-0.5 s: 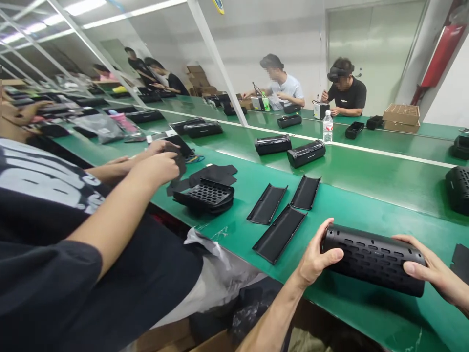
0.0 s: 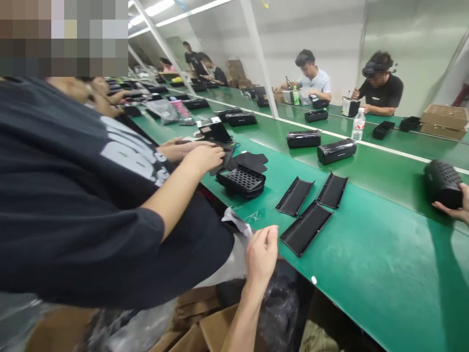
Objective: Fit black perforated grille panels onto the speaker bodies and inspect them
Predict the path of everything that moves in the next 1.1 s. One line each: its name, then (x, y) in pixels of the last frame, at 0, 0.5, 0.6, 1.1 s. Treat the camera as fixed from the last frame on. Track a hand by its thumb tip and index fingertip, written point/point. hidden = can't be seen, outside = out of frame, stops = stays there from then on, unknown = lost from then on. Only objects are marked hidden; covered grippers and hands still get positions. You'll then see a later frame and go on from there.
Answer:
black cylindrical speaker with perforated grille: (443, 184) (436, 185) (434, 186) (421, 188)
curved black grille panel: (306, 228) (311, 239) (319, 249) (343, 275)
left hand: (276, 228)/(280, 228) (287, 245)/(294, 244) (291, 255)/(298, 254) (306, 277)/(319, 284)

